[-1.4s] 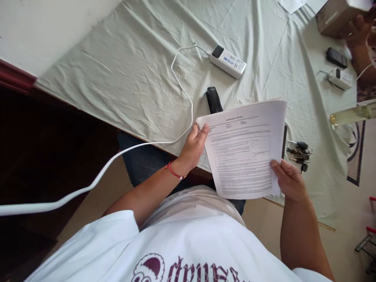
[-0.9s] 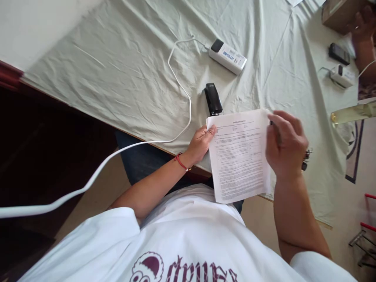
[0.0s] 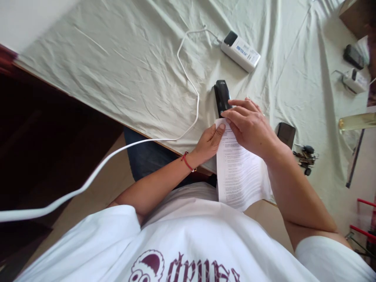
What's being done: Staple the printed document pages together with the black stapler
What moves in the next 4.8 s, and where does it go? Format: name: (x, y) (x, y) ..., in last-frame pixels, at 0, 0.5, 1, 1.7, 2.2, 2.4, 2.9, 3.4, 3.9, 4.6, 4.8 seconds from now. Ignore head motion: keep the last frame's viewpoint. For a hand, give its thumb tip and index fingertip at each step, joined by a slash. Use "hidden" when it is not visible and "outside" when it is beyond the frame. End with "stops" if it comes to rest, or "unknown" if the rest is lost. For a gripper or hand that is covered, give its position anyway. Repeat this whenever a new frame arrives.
stack of printed document pages: (241, 166) (243, 167) (245, 167) (244, 161) (242, 158) (241, 158) (241, 159) (240, 158) (238, 161) (237, 163) (236, 163)
black stapler: (222, 97) (222, 97) (222, 97) (222, 97) (222, 97) (222, 97) (221, 95) (223, 94) (231, 102) stops
left hand: (226, 123)/(228, 134) (222, 122)/(227, 134) (228, 123)/(225, 135) (224, 120)/(215, 128) (220, 117)/(218, 124) (219, 117)/(218, 124) (220, 121)/(217, 124) (223, 125)/(217, 125) (217, 132)/(216, 137) (211, 137)/(207, 143) (210, 137)/(208, 142)
right hand: (228, 120)/(217, 121) (226, 126)/(217, 128) (231, 120)/(231, 129) (228, 112)/(232, 122) (231, 112)/(227, 101) (234, 116)/(223, 103) (231, 122)/(221, 105) (231, 125)/(222, 104) (239, 124)/(235, 106) (266, 156)/(267, 151) (260, 160)/(258, 158)

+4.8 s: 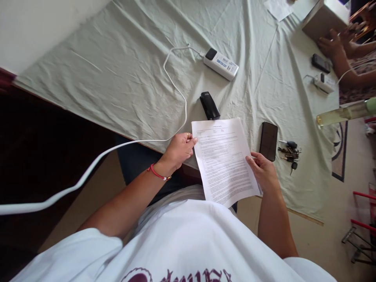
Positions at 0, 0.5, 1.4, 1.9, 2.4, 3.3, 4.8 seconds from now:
stack of printed document pages: (225, 161) (234, 168) (243, 153) (226, 143) (226, 148) (227, 154) (230, 158)
left hand: (198, 138)/(196, 143) (203, 129)/(202, 131) (197, 118)/(196, 113) (203, 142)/(200, 149) (204, 143)/(203, 144) unknown
right hand: (247, 157)/(246, 155) (252, 168)/(248, 165) (261, 165)/(259, 160) (249, 153)/(247, 154) (247, 157)/(249, 158) (249, 162)/(249, 162) (257, 163)/(258, 163)

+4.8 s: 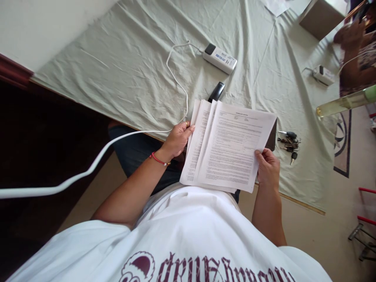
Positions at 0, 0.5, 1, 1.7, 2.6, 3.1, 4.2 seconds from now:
stack of printed document pages: (229, 146) (228, 146) (223, 146) (223, 147) (223, 147) (221, 147) (281, 102)
left hand: (200, 126)/(199, 128) (199, 126)/(198, 128) (202, 132)/(202, 127) (201, 128)/(200, 128) (200, 130)/(201, 126) (203, 130)/(201, 127) (242, 114)/(236, 107)
right hand: (255, 150)/(257, 151) (254, 150)/(255, 151) (250, 149)/(250, 150) (249, 148)/(248, 149) (253, 148)/(250, 149) (247, 148)/(244, 149) (263, 137)/(276, 125)

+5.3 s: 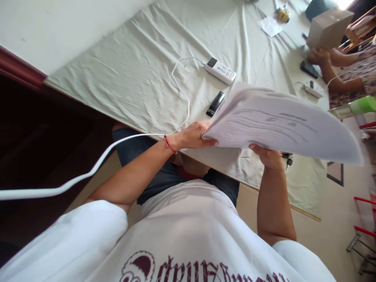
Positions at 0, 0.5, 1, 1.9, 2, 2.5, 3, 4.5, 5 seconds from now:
stack of printed document pages: (276, 124) (264, 159) (252, 120) (224, 138) (224, 141) (221, 153) (223, 155) (213, 153) (210, 151)
black stapler: (216, 103) (216, 103) (216, 103) (216, 103) (216, 103) (216, 103) (216, 103) (216, 103) (206, 98)
right hand: (251, 146)/(258, 130) (253, 147)/(242, 141) (252, 146)/(248, 141) (237, 150)/(234, 150) (237, 152)/(234, 151) (241, 153)/(238, 155) (241, 154)/(238, 155) (216, 77)/(219, 75) (204, 84)/(207, 82)

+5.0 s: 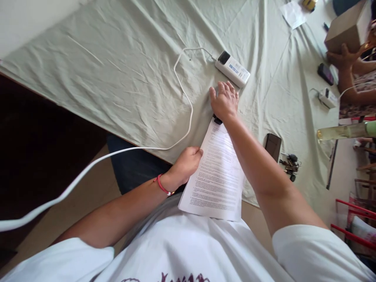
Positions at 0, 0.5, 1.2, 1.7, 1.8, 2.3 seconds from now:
stack of printed document pages: (215, 172) (218, 168) (221, 173) (221, 180) (219, 183) (217, 182)
left hand: (209, 152)/(208, 158) (208, 149)/(207, 157) (217, 163)/(214, 169) (211, 178)/(210, 180) (210, 179)/(209, 181) (208, 188)/(208, 184)
right hand: (211, 87)/(214, 82) (213, 86)/(212, 88) (215, 86)/(215, 87) (249, 105)/(243, 105) (245, 122)/(241, 120) (239, 141)/(233, 139)

